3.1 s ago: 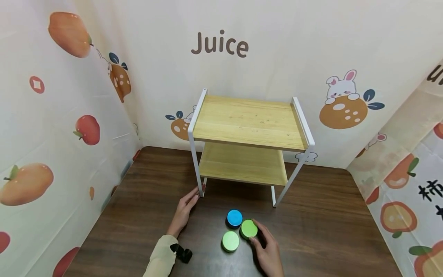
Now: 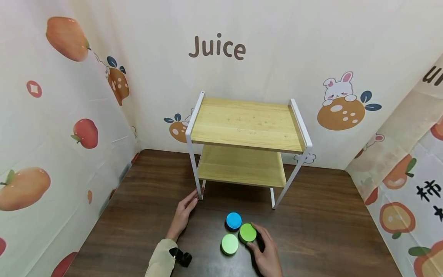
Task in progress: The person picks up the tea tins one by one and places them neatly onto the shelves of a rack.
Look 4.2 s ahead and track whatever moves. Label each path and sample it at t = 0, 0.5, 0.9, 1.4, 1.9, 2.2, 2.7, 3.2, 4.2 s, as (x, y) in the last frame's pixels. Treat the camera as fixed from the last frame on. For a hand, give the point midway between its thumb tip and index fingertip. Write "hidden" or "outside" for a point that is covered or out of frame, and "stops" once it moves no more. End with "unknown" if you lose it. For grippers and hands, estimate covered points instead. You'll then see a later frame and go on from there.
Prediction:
round green tea tin: (248, 233) (248, 234) (247, 234) (247, 233) (247, 231) (245, 227) (243, 228) (242, 226) (227, 210)
right hand: (249, 235) (250, 236) (249, 236) (249, 235) (248, 232) (247, 228) (245, 228) (243, 226) (228, 209)

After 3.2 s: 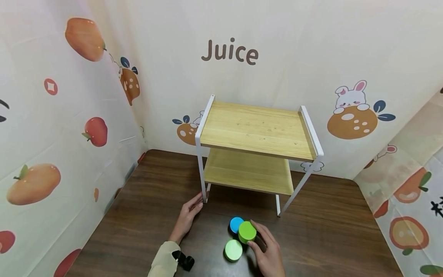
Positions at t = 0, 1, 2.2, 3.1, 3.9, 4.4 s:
round green tea tin: (247, 232) (233, 214) (223, 192) (216, 176) (209, 158) (209, 149)
right hand: (248, 232) (234, 214) (225, 192) (218, 176) (211, 157) (211, 149)

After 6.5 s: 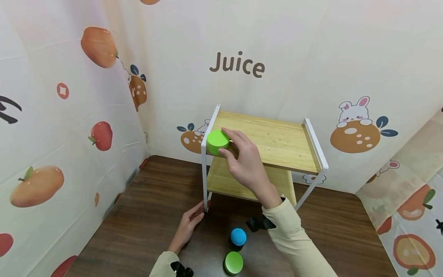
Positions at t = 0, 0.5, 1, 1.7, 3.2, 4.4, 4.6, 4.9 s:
right hand: (220, 140) (220, 140) (220, 140) (225, 143) (249, 199) (244, 233) stops

